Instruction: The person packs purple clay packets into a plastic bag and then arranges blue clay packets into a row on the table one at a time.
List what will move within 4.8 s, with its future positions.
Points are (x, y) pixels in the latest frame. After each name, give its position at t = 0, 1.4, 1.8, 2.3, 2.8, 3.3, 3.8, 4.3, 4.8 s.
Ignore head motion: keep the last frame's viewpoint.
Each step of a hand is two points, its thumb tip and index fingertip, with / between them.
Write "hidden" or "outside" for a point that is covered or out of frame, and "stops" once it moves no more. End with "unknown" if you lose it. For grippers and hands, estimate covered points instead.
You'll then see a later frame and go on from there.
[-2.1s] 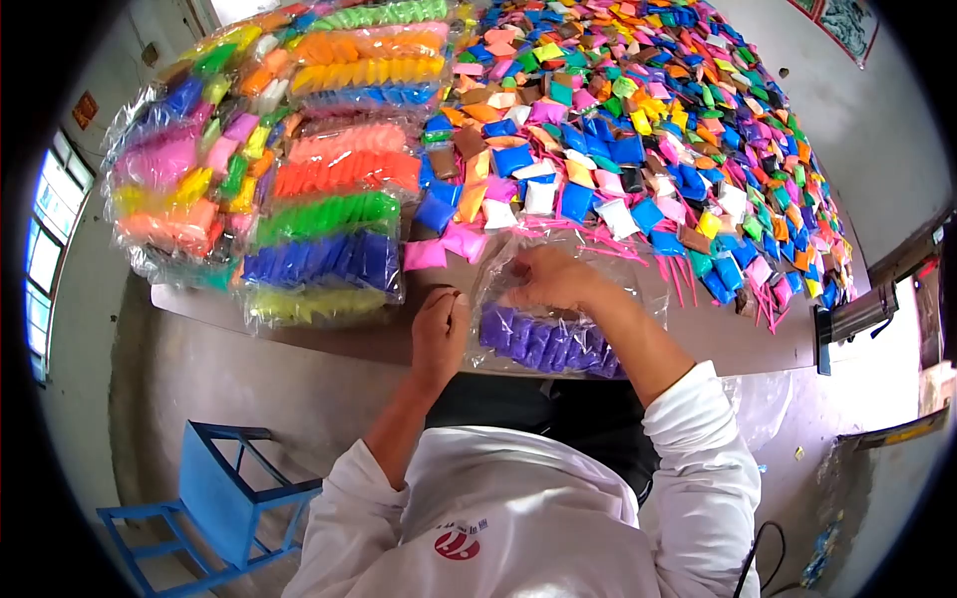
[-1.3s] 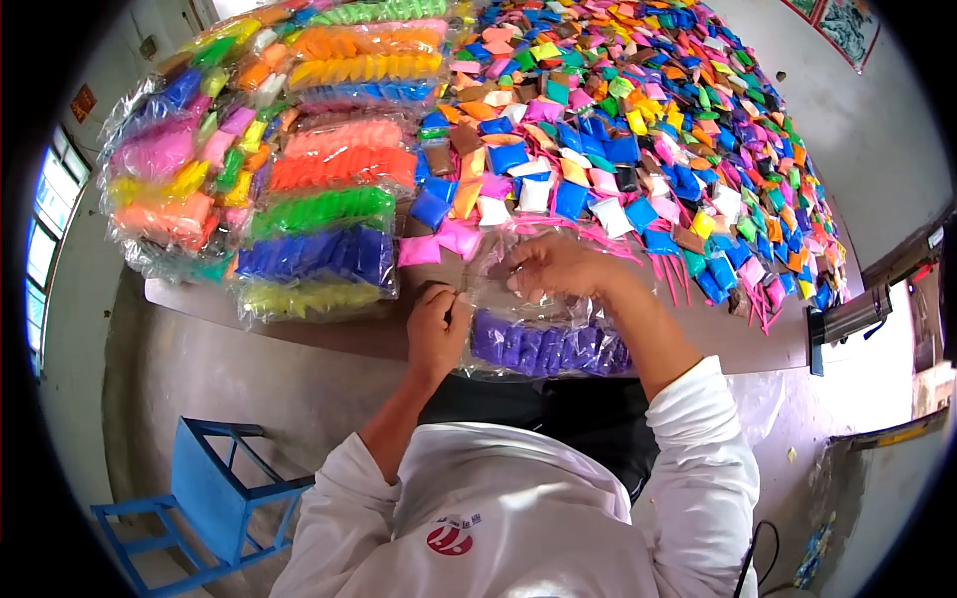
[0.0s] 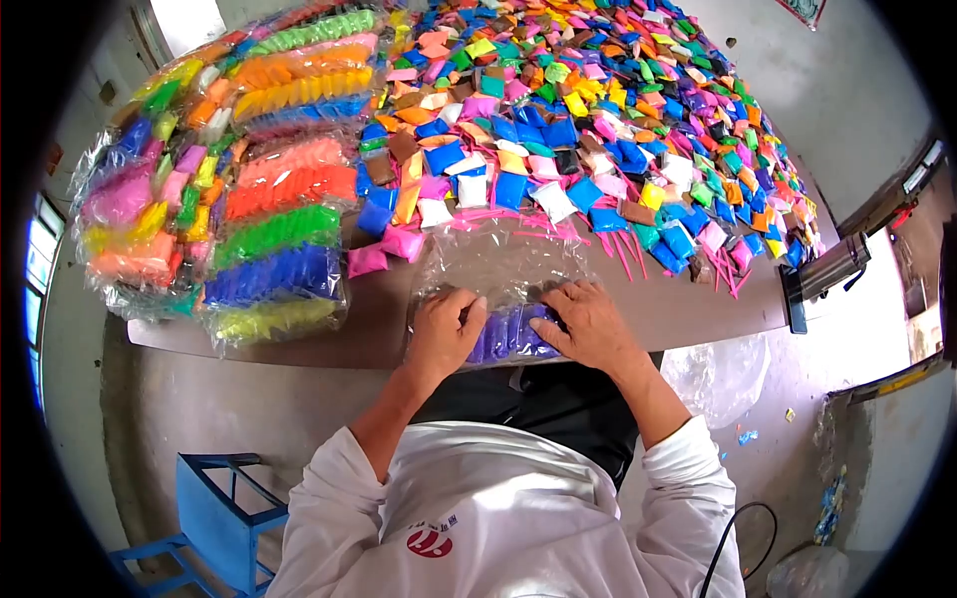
left hand: (481, 304)/(475, 306) (487, 302)/(475, 309) (494, 305)/(479, 307) (491, 310)/(480, 309) (489, 311)/(478, 311) (480, 315)/(477, 306) (423, 335)/(440, 329) (385, 322)/(407, 350) (391, 361)/(398, 389)
right hand: (537, 325)/(545, 297) (492, 362)/(506, 295) (487, 347)/(510, 301) (514, 222)/(530, 203) (539, 263)/(540, 258) (530, 357)/(533, 351) (534, 346)/(533, 340) (530, 350)/(529, 342) (574, 337)/(573, 327)

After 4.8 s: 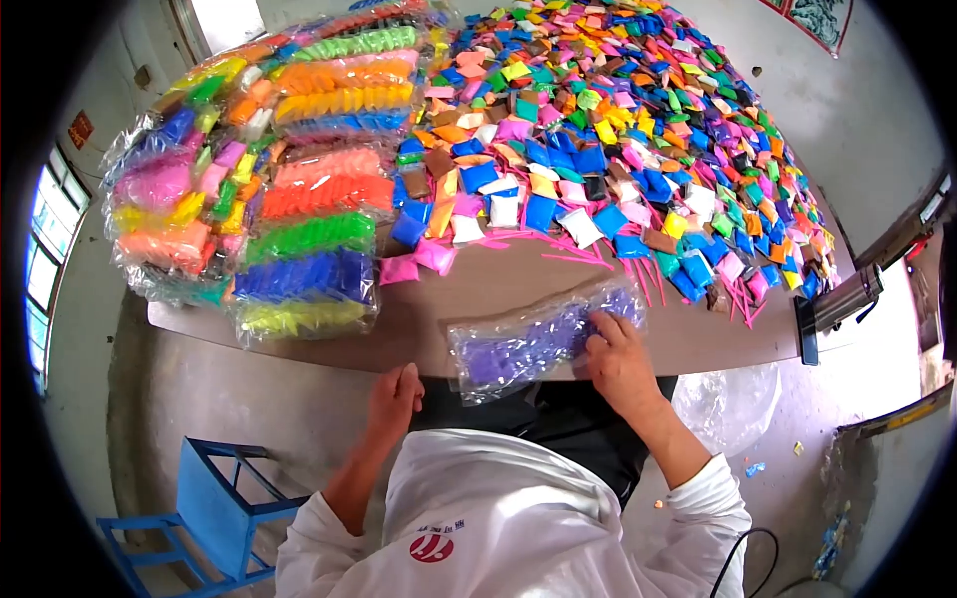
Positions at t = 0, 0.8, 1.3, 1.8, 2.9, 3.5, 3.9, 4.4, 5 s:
clear plastic bag of purple clay packets: (544, 341) (549, 338) (525, 335) (524, 338) (522, 349) (487, 329) (474, 324) (386, 148) (316, 150)
left hand: (416, 367)/(419, 394) (460, 372)/(466, 399) (429, 361)/(425, 383) (452, 394)/(442, 411) (435, 389)/(438, 410) (469, 377)/(487, 381) (488, 329)/(505, 317) (383, 140)/(405, 136) (304, 140)/(327, 143)
right hand: (592, 356)/(592, 347) (588, 361)/(588, 353) (581, 343)/(591, 345) (601, 259)/(619, 230) (527, 381)/(518, 345) (498, 302)/(503, 302) (476, 298)/(477, 296) (599, 255)/(598, 247) (613, 300)/(611, 296)

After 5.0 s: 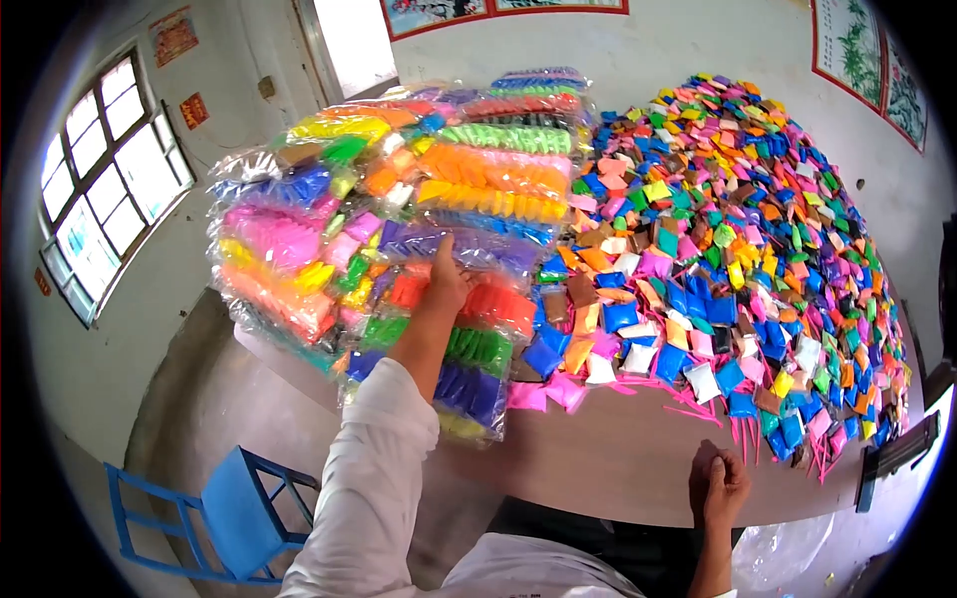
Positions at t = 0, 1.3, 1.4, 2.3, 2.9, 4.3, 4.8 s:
clear plastic bag of purple clay packets: (458, 247) (475, 256) stops
blue clay packet: (619, 315) (619, 315) (619, 315) (619, 315) (627, 308) (642, 442) (644, 446)
left hand: (446, 233)/(468, 240) (470, 250)/(475, 267) (473, 248)/(478, 266) (636, 439)/(616, 454) (627, 437)/(615, 456) (638, 452)/(625, 458) (636, 454)/(627, 461)
right hand: (716, 460)/(715, 455) (711, 463)/(713, 456) (714, 462)/(715, 455) (668, 348)/(670, 338) (626, 308)/(641, 285) (647, 433)/(641, 434) (643, 442)/(639, 441)

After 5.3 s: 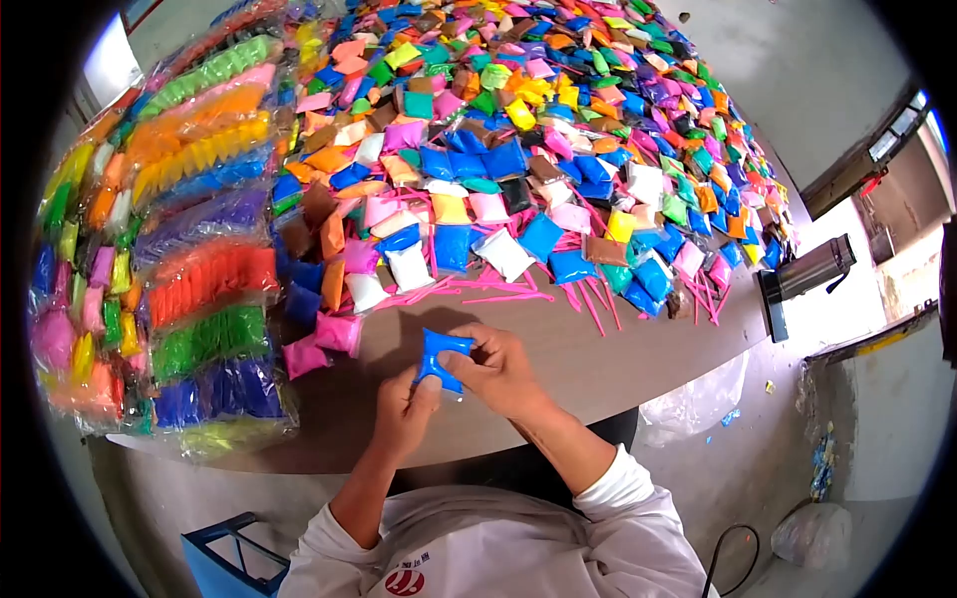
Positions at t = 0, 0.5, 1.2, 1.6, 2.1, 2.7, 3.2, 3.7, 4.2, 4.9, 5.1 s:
blue clay packet: (444, 359) (435, 350) (409, 335) stops
blue clay packet: (305, 277) (305, 277) (305, 277) (305, 277) (298, 272) (454, 371) (450, 376) (451, 369) (465, 372) (490, 326) (462, 316)
left hand: (437, 379)/(439, 392) (432, 375)/(434, 390) (438, 386)/(423, 406) (441, 390)/(432, 400) (426, 383)/(428, 392) (442, 394)/(442, 391) (446, 389)/(440, 383) (452, 398)/(447, 390) (462, 402)/(454, 397) (458, 406)/(449, 407) (462, 408)/(449, 412)
right hand: (442, 350)/(441, 347) (431, 357)/(431, 352) (406, 327)/(420, 291) (323, 260)/(325, 247) (305, 269)/(302, 247) (457, 377)/(450, 363) (453, 374)/(445, 369) (452, 366)/(450, 361) (463, 377)/(461, 377) (483, 334)/(480, 328) (460, 312)/(467, 296)

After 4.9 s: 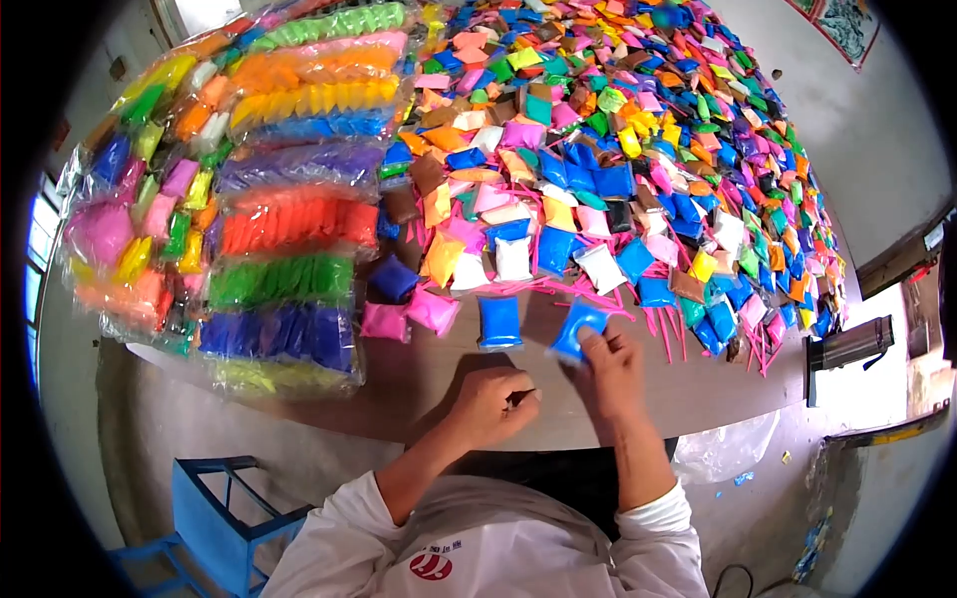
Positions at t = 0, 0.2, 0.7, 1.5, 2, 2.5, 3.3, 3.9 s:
blue clay packet: (580, 330) (557, 315) (530, 315) (505, 344) stops
dark blue clay packet: (393, 278) (393, 278) (393, 278) (384, 270) (486, 217) (541, 233) stops
pink clay packet: (384, 321) (384, 321) (384, 321) (376, 324) (512, 217) (574, 242) stops
pile of mixed-color clay packets: (631, 142) (631, 142) (631, 142) (631, 142) (634, 127) (623, 121) (643, 118) (687, 153)
left hand: (534, 399)/(525, 397) (537, 401)/(523, 403) (536, 418)/(526, 424) (536, 423)/(536, 411) (537, 418)/(527, 420) stops
right hand: (574, 335)/(570, 330) (558, 311)/(564, 297) (512, 321)/(522, 284) (399, 348)/(380, 313) (517, 234)/(515, 203) (389, 201)/(391, 172) (569, 160)/(577, 144) (637, 329)/(686, 284)

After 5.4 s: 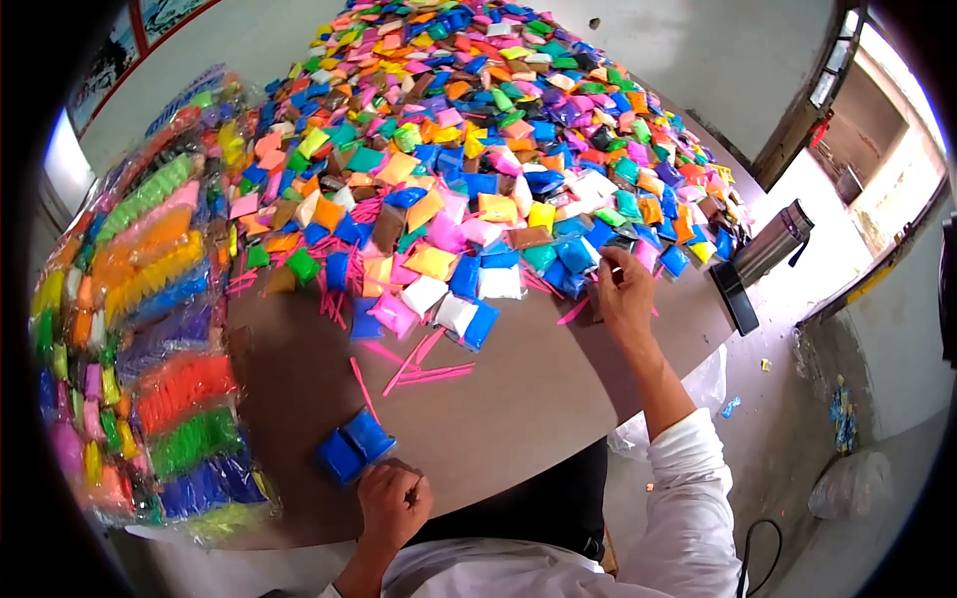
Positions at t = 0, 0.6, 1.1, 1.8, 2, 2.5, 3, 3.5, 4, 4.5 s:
blue clay packet: (341, 456) (341, 456) (341, 456) (341, 456) (341, 456) (341, 456) (323, 457) (316, 462) stops
blue clay packet: (368, 437) (368, 437) (368, 437) (368, 437) (368, 437) (368, 437) (346, 440) (345, 457) stops
blue clay packet: hidden (508, 308) (417, 469) (419, 466) (430, 424) (385, 432) (404, 432) (389, 444) stops
pile of mixed-color clay packets: (486, 164) (384, 215) stops
left hand: (420, 480)/(412, 489) (415, 482)/(407, 491) (418, 495)/(409, 495) (410, 492)/(405, 499) (424, 500)/(416, 502) stops
right hand: (600, 263)/(602, 254) (494, 310)/(500, 296) (406, 465)/(402, 464) (420, 461)/(419, 467) (428, 418)/(434, 432) (365, 448)/(355, 416) (333, 452)/(328, 422) (391, 442)/(388, 413) (367, 405)/(359, 387) (362, 376)/(357, 368)

